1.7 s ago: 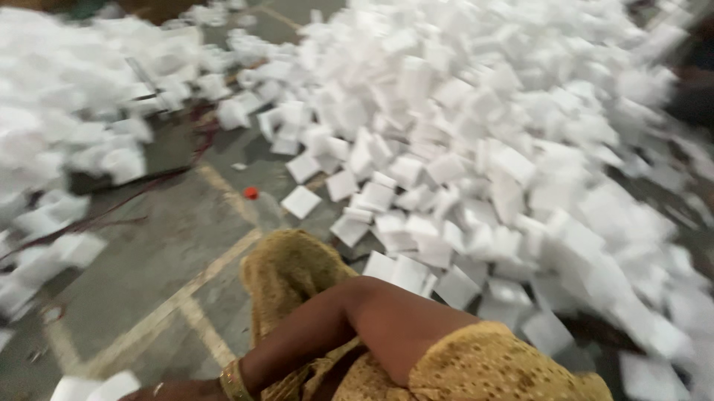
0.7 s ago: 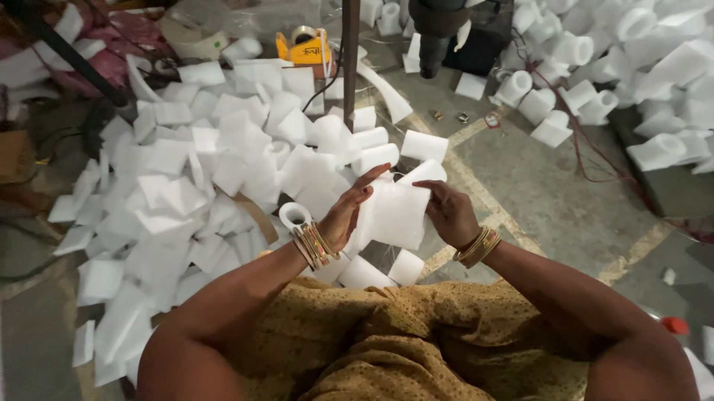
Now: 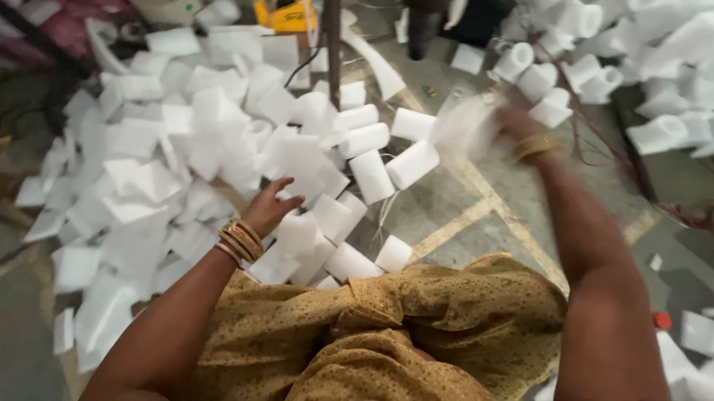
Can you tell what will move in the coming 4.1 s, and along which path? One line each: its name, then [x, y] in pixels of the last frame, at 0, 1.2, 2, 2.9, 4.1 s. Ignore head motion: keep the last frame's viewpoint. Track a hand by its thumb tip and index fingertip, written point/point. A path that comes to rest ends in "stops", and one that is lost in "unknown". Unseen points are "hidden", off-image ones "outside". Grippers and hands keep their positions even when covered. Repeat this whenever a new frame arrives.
white foam tube: [394, 254] [383, 258] [382, 225] [334, 166] [381, 128]
white foam square: hidden hidden [310, 210] [319, 174] [357, 147]
left hand: [303, 200]/[292, 180] [273, 201]/[263, 188] [319, 213]/[299, 205] [308, 160]/[304, 154] [336, 127]/[358, 115]
right hand: [478, 156]/[476, 144] [376, 249]/[377, 225] [376, 233]/[395, 222] [338, 188]/[352, 161] [371, 157]/[411, 91]

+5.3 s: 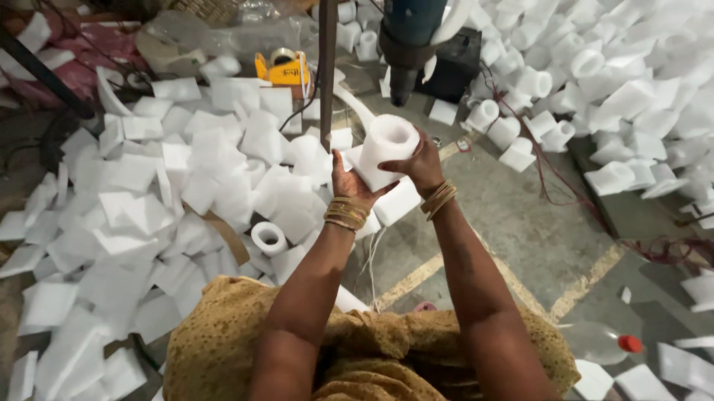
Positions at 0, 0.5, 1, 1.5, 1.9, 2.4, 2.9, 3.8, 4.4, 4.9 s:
white foam tube: [388, 147] [393, 117] [391, 117] [392, 126] [405, 180] [442, 211] [429, 220] [415, 217] [395, 202] [408, 254]
white foam square: [361, 163] [361, 137] [358, 139] [359, 141] [370, 176] [407, 203] [396, 216] [386, 211] [368, 203] [396, 267]
left hand: [331, 149]/[376, 147] [326, 123]/[376, 116] [324, 126]/[375, 120] [328, 128]/[379, 124] [356, 168]/[373, 144] [402, 219]/[412, 156] [380, 188]/[409, 162] [372, 193]/[387, 158] [366, 181]/[380, 168] [256, 189]/[258, 189]
right hand: [380, 166]/[394, 124] [383, 135]/[407, 85] [380, 135]/[403, 88] [382, 143]/[406, 96] [405, 219]/[428, 149] [453, 232]/[474, 164] [442, 247]/[458, 187] [435, 211]/[441, 163] [421, 195]/[414, 167] [412, 239]/[410, 226]

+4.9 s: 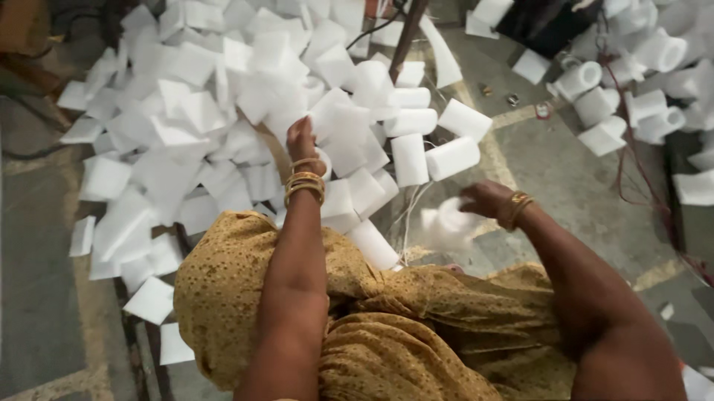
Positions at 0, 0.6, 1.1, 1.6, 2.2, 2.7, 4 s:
short white foam tube: [366, 236] [366, 236] [366, 236] [366, 236] [366, 236] [366, 236] [415, 183]
short white foam tube: [383, 256] [383, 256] [383, 256] [383, 256] [383, 256] [383, 256] [440, 184]
left hand: [309, 117]/[310, 118] [310, 161]/[311, 170] [363, 219]/[349, 219] [362, 237]/[357, 233] [365, 255]/[361, 249] [382, 245]/[381, 236] [409, 286]/[400, 277]
right hand: [461, 207]/[461, 192] [542, 126]/[562, 124] [381, 271]/[392, 255] [400, 270]/[408, 262] [402, 296]/[412, 302] [403, 290]/[410, 298] [426, 202]/[432, 182]

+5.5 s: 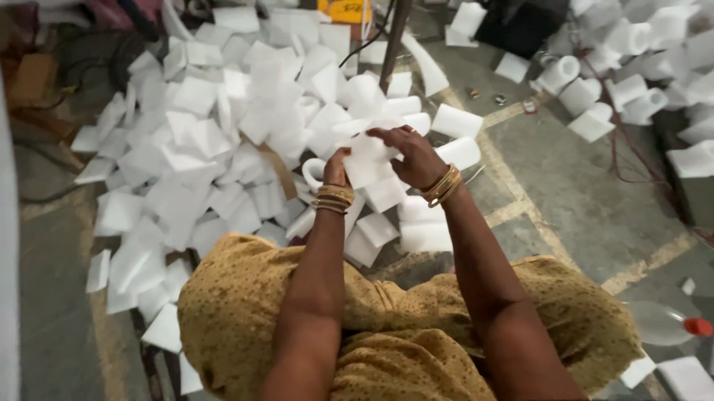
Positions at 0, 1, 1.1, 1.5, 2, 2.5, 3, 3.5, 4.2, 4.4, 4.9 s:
white foam tube: [386, 131] [434, 136] [449, 132] [450, 146] [456, 111] [465, 85] [465, 89] [459, 107] [457, 185] [455, 191] [447, 196]
white foam square: [366, 163] [402, 159] [408, 157] [421, 167] [428, 133] [435, 112] [434, 120] [428, 127] [426, 183] [427, 192] [418, 195]
left hand: [346, 146]/[353, 141] [388, 135]/[403, 118] [389, 135]/[407, 121] [394, 137]/[424, 130] [406, 112]/[445, 104] [412, 87]/[450, 77] [411, 94]/[450, 85] [408, 107]/[446, 98] [422, 160]/[436, 142] [427, 165]/[442, 148] [408, 159]/[416, 133]
right hand: [396, 162]/[369, 131] [406, 164]/[464, 104] [420, 157]/[475, 105] [430, 164]/[470, 123] [442, 127]/[476, 78] [453, 102]/[495, 46] [452, 105]/[494, 53] [446, 123]/[482, 70] [475, 183]/[472, 155] [471, 184]/[468, 162] [464, 173]/[452, 170]

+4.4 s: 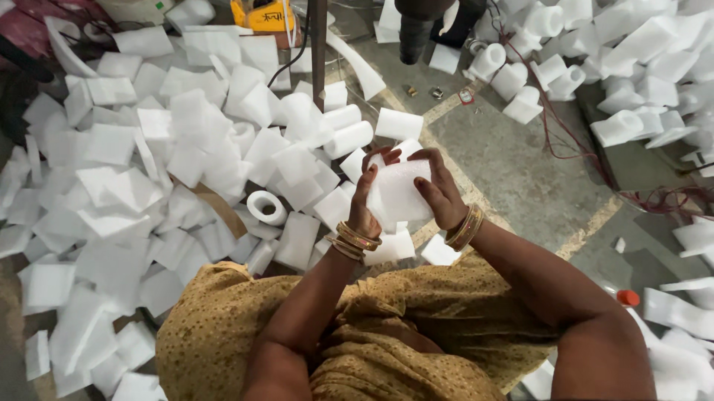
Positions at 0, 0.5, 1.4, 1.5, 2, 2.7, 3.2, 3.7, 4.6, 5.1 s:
white foam tube: [404, 190] [398, 196] [396, 209] [396, 209] [404, 195] [404, 184] [381, 193] hidden hidden hidden
white foam square: [377, 195] [370, 197] [368, 202] [368, 201] [374, 190] [375, 177] [351, 198] hidden hidden hidden
short white foam tube: [369, 226] [369, 226] [369, 226] [369, 226] [369, 226] [369, 226] [369, 226] [369, 226] [378, 199] [380, 213]
short white foam tube: [377, 250] [377, 250] [377, 250] [377, 250] [377, 250] [377, 250] [377, 250] [377, 250] [380, 228] [381, 244]
short white foam tube: [402, 245] [402, 245] [402, 245] [402, 245] [402, 245] [402, 245] [402, 245] [402, 245] [406, 221] [410, 234]
left hand: [373, 168]/[386, 148] [354, 164]/[360, 135] [367, 168]/[384, 142] [368, 167]/[383, 140] [363, 155]/[386, 144] [378, 176]/[378, 134] [351, 168]/[360, 152] [260, 196]/[261, 197] [378, 230]/[361, 216] [376, 242]/[370, 229]
right hand: [417, 183]/[412, 160] [411, 170]/[401, 167] [407, 206]/[402, 163] [408, 206]/[404, 163] [413, 203]/[419, 152] [406, 209]/[411, 159] [403, 193]/[393, 170] [561, 97]/[562, 90] [398, 230]/[407, 218] [403, 238]/[408, 224]

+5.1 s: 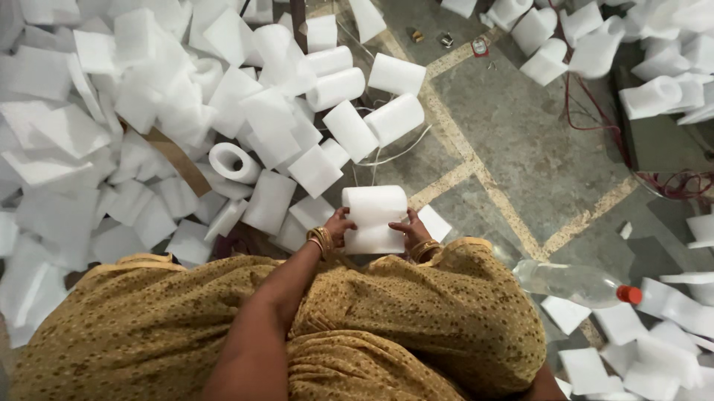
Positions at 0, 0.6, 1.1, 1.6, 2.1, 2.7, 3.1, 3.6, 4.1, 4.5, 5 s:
short white foam tube: [359, 204] [358, 197] [343, 179] [353, 176] [371, 179] [380, 182] stops
short white foam tube: [390, 203] [394, 196] [421, 182] [397, 180] [391, 173] [390, 180] [390, 180] hidden hidden hidden hidden
short white foam tube: [359, 237] [359, 232] [355, 212] [355, 210] [386, 216] stops
short white foam tube: [389, 237] [390, 231] [403, 212] [388, 207] [402, 198] [420, 204] stops
short white foam tube: [343, 119] [343, 119] [343, 119] [343, 119] [343, 119] [343, 119] [363, 130] [342, 154] [356, 166] [360, 177] hidden
short white foam tube: [358, 143] [358, 143] [358, 143] [358, 143] [358, 143] [372, 145] [394, 145] [403, 155] [390, 143] hidden hidden
white foam square: [315, 172] [315, 172] [315, 172] [315, 172] [315, 172] [315, 172] [315, 172] [315, 172] [315, 172] [302, 169] [298, 190]
left hand: [359, 225]/[355, 207] [359, 199]/[363, 204] [343, 188]/[356, 195] [357, 198]/[341, 189] [361, 210]/[349, 197] [353, 199]/[345, 193] [339, 174]/[324, 163] [360, 172]/[334, 168] [359, 187]/[356, 180] [312, 192]/[305, 175] [303, 207]/[285, 194]
right hand: [389, 224]/[399, 205] [410, 197]/[395, 204] [421, 192]/[411, 198] [387, 191]/[394, 180] [385, 202]/[377, 185] [380, 144]/[376, 142] [393, 155]/[399, 158] [390, 170]/[400, 163] [384, 160]/[388, 131] [371, 164]/[374, 149] [337, 180]/[335, 169]

